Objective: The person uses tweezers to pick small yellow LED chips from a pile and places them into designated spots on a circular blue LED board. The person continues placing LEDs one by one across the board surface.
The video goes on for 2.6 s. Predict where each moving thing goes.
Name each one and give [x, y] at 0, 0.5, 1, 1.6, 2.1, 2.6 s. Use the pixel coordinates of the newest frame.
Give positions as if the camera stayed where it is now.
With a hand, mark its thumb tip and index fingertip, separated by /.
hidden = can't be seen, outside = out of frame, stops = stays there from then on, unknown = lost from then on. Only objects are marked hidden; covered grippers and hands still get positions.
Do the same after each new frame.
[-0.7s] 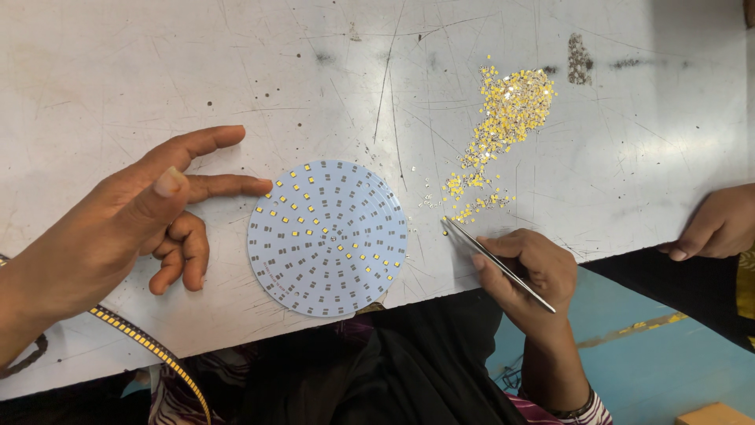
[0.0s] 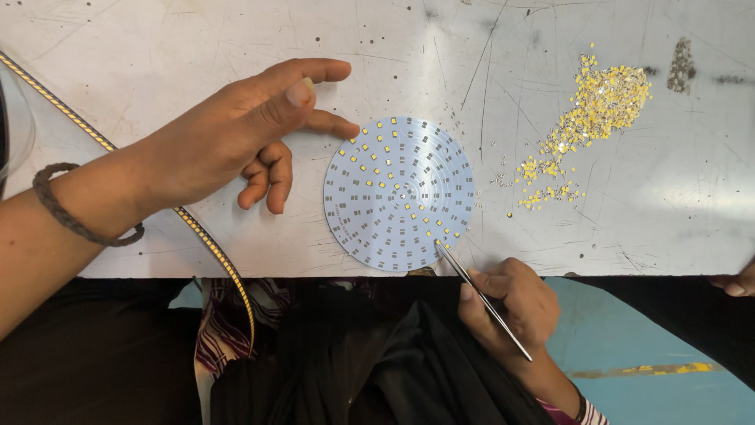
metal tweezers: [485, 302] [562, 296] [567, 279] [565, 283] [564, 280] [522, 307]
small yellow LED chip: [510, 215] [510, 215] [510, 215] [505, 224] [505, 221] [467, 249]
left hand: [300, 91]/[341, 70] [303, 89]/[336, 70] [297, 92]/[327, 78] [291, 94]/[322, 76] [288, 92]/[319, 75] [299, 92]/[338, 69]
right hand: [464, 278]/[483, 280] [528, 264]/[543, 267] [544, 259]/[563, 260] [539, 262]/[558, 258] [537, 260]/[557, 256] [502, 279]/[521, 285]

